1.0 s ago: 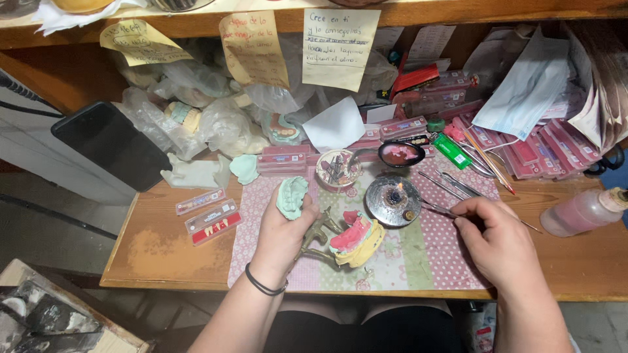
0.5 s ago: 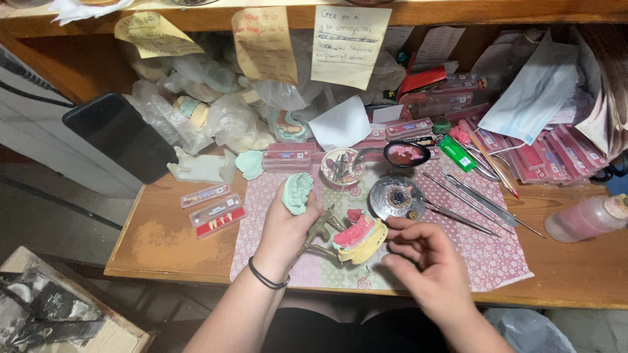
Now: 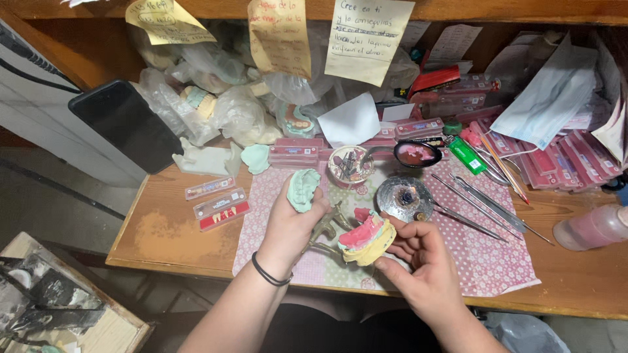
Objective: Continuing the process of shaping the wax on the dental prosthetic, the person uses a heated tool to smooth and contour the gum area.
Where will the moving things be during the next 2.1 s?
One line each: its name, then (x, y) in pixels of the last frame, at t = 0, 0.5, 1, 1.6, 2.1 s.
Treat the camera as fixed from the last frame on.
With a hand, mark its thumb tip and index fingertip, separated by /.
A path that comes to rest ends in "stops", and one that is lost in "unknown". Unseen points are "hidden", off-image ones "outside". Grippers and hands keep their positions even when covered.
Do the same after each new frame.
metal wax spatula: (469, 223) (467, 222) (463, 224) (484, 235) (459, 236)
right hand: (379, 265)/(400, 239) (468, 234)/(478, 226) (455, 244)/(462, 216) (468, 233)/(461, 214) (466, 240)/(449, 232)

